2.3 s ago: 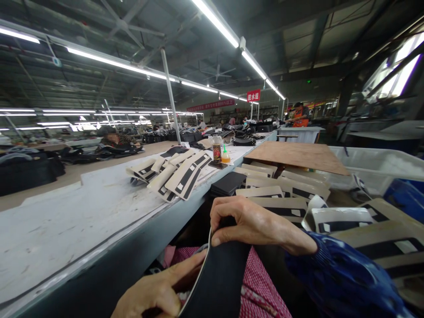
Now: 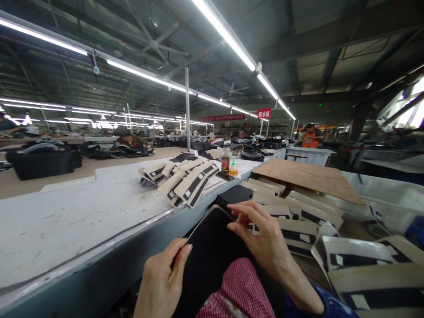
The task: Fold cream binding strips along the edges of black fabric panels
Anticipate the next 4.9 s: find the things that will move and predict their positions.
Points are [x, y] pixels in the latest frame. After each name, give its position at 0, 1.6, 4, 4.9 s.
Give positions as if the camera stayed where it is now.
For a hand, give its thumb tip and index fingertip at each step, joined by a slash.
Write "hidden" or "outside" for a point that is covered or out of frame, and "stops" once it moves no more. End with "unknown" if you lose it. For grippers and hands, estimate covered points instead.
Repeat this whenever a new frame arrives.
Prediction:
black fabric panel with cream backing: [211, 252] [219, 278] [220, 292] [217, 290]
left hand: [189, 244]/[190, 254] [196, 278]/[205, 254] unknown
right hand: [229, 218]/[225, 208] [219, 230]/[227, 238] [222, 252]/[229, 265] [223, 249]/[223, 262]

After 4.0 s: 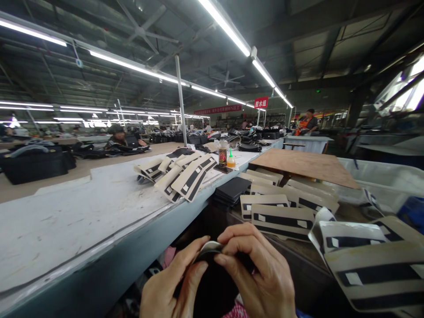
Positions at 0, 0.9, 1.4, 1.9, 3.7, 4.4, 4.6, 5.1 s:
black fabric panel with cream backing: [215, 284] [212, 282] [210, 284] [211, 284] [215, 286] [216, 287] [213, 280] [211, 276]
right hand: [217, 245]/[224, 258] [219, 241]/[218, 254] [216, 242]/[218, 257] [215, 241]/[217, 254] [223, 248]/[228, 262] [217, 249]/[222, 260] [222, 240]/[224, 254] [208, 249]/[219, 250]

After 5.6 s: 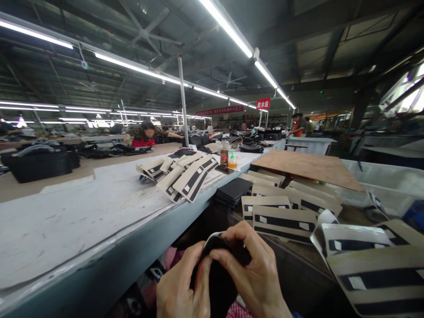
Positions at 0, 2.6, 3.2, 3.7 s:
black fabric panel with cream backing: [219, 276] [218, 291] [211, 292] [207, 293]
left hand: [205, 254]/[211, 245] [203, 254]/[213, 260] [203, 252]/[212, 267] [203, 261]/[210, 277]
right hand: [213, 242]/[223, 246] [221, 257]/[219, 266] [214, 264]/[209, 271] [215, 260]/[213, 265]

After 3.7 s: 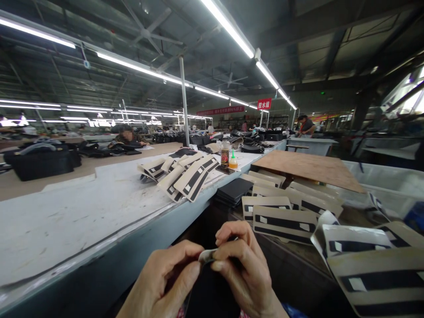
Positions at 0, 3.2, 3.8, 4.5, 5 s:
black fabric panel with cream backing: [209, 292] [228, 293] [232, 295] [225, 294] [228, 284]
left hand: [205, 261]/[212, 276] [222, 268]/[227, 285] [211, 261]/[215, 285] [210, 258]/[211, 281] [209, 267]/[205, 292]
right hand: [217, 260]/[215, 264] [222, 251]/[223, 262] [220, 248]/[222, 260] [215, 249]/[218, 268] [219, 235]/[221, 251]

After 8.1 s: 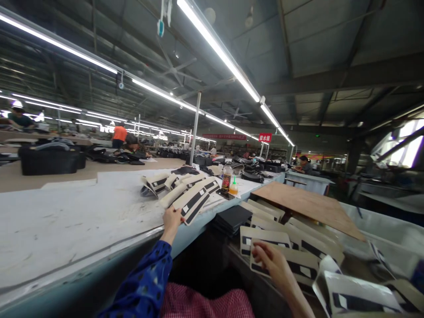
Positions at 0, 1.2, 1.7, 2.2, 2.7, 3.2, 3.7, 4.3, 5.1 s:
cream panel with black stripes: hidden [190, 222] [195, 246] [205, 287] [209, 283] [201, 302] [205, 282] [211, 297] [214, 301]
plain black fabric panel: [235, 216] [248, 247] [263, 279] [224, 298] [223, 310] [235, 303] [222, 293] [211, 301] [217, 302]
right hand: [253, 241]/[250, 244] [271, 226]/[265, 233] [259, 282]/[254, 265] unknown

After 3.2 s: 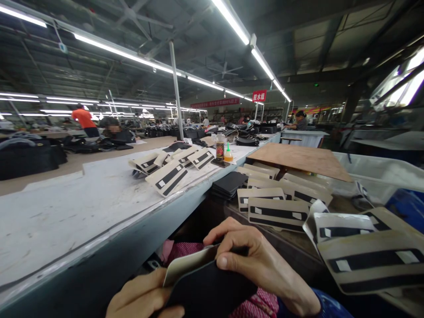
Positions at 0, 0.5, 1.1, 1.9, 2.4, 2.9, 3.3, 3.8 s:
cream panel with black stripes: [192, 269] [197, 248] [200, 261] [203, 265] [205, 266] [206, 267] [210, 272] [227, 269]
plain black fabric panel: [209, 290] [203, 270] [184, 288] [189, 291] [193, 291] [200, 289] [206, 293] [230, 280]
right hand: [212, 259]/[218, 272] [214, 242]/[218, 260] [226, 250]/[227, 269] [228, 253]/[228, 273] [229, 256]/[228, 278] [229, 251]/[233, 273] [231, 253]/[235, 275] [228, 249]/[232, 272]

